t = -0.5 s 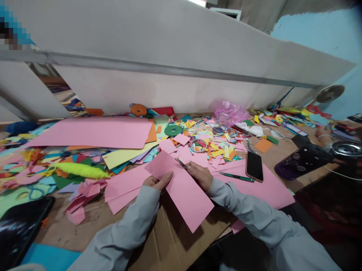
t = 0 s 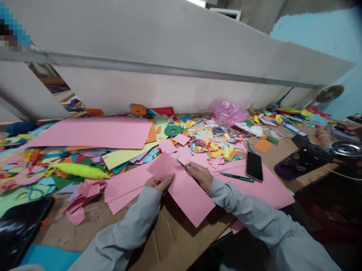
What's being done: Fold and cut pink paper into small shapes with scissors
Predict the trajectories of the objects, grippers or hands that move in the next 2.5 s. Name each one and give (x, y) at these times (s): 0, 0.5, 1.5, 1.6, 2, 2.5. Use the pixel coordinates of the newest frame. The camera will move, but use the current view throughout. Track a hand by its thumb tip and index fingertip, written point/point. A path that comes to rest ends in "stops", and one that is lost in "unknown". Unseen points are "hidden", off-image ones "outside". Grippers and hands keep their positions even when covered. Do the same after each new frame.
pink paper sheet: (181, 187) (182, 189) (186, 191) (186, 191) (178, 181) (165, 169)
small metal scissors: (183, 165) (183, 165) (183, 164) (183, 164) (191, 159) (189, 158)
left hand: (175, 174)/(175, 177) (176, 174)/(167, 193) (180, 176)/(172, 196) (180, 176)/(172, 196) (173, 172)/(166, 190) (160, 166)/(159, 177)

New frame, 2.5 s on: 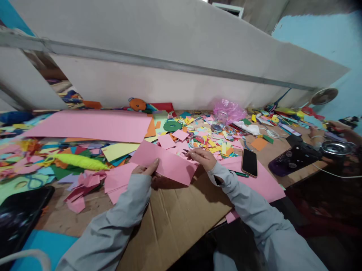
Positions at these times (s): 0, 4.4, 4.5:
pink paper sheet: (164, 163) (176, 163) (174, 162)
right hand: (190, 154)/(187, 157) (181, 171)/(189, 170) (183, 167)/(190, 167)

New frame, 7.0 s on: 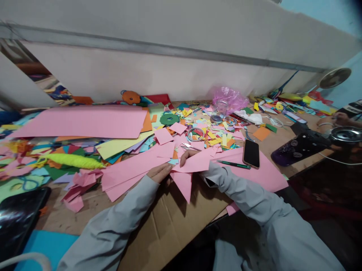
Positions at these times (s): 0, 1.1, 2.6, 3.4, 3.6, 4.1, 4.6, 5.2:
pink paper sheet: (187, 168) (184, 153) (184, 155) (185, 153) (184, 154) (178, 176) (183, 166) (180, 147)
left hand: (174, 164)/(177, 170) (170, 160)/(171, 169) (178, 169)/(175, 174) (175, 164)/(172, 174) (174, 164)/(169, 176) (171, 169)/(170, 174) stops
right hand: (185, 162)/(183, 165) (181, 158)/(179, 152) (181, 155)/(184, 160) (179, 162)/(178, 159) (180, 159)/(179, 157) (171, 165)/(170, 161) (185, 147)/(188, 147) (177, 157)/(178, 156)

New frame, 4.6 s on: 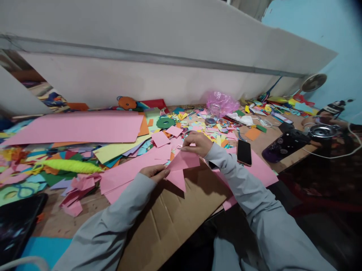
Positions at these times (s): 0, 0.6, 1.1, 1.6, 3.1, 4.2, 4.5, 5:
pink paper sheet: (180, 166) (177, 148) (178, 148) (185, 166) (162, 149) (158, 149) stops
left hand: (171, 169)/(169, 174) (168, 161)/(168, 173) (169, 162)/(166, 168) (171, 166)/(169, 171) (159, 159)/(156, 159) (154, 157)/(152, 160) stops
right hand: (181, 147)/(185, 148) (174, 157)/(175, 157) (177, 158)/(175, 155) (180, 161)/(175, 162) (192, 152)/(188, 148) (192, 150)/(189, 144) (193, 149)/(189, 139) (185, 149)/(186, 154)

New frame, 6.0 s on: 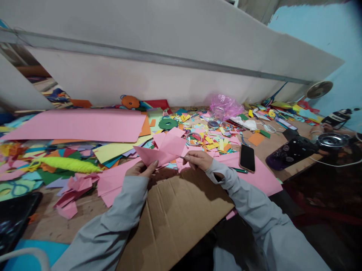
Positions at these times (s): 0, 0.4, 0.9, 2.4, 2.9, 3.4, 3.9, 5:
pink paper sheet: (162, 152) (162, 152) (164, 153) (166, 154) (166, 155) stops
left hand: (159, 161)/(155, 163) (159, 161)/(156, 162) (159, 161)/(157, 162) (162, 163)/(160, 162) (165, 164)/(161, 164) (166, 165)/(164, 166) stops

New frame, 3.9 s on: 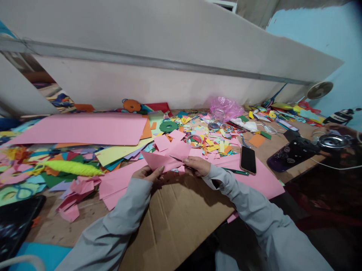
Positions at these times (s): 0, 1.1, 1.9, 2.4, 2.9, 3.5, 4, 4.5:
pink paper sheet: (166, 158) (167, 160) (167, 162) (165, 164) (169, 161) (179, 175) (177, 164) (178, 164)
small metal scissors: (180, 160) (178, 160) (178, 161) (180, 159) (185, 155) (189, 165) (187, 155) (187, 154)
left hand: (166, 167)/(163, 170) (167, 168)/(164, 168) (169, 169)/(166, 168) (168, 168)/(166, 167) (165, 168)/(165, 163) (171, 168)/(169, 175) (172, 169)/(168, 176) (174, 171)/(171, 181)
right hand: (181, 160)/(184, 167) (181, 161)/(181, 168) (181, 161)/(183, 169) (183, 158)/(180, 164) (183, 159)/(179, 152) (182, 170)/(181, 173) (179, 165)/(183, 163) (179, 165)/(184, 164)

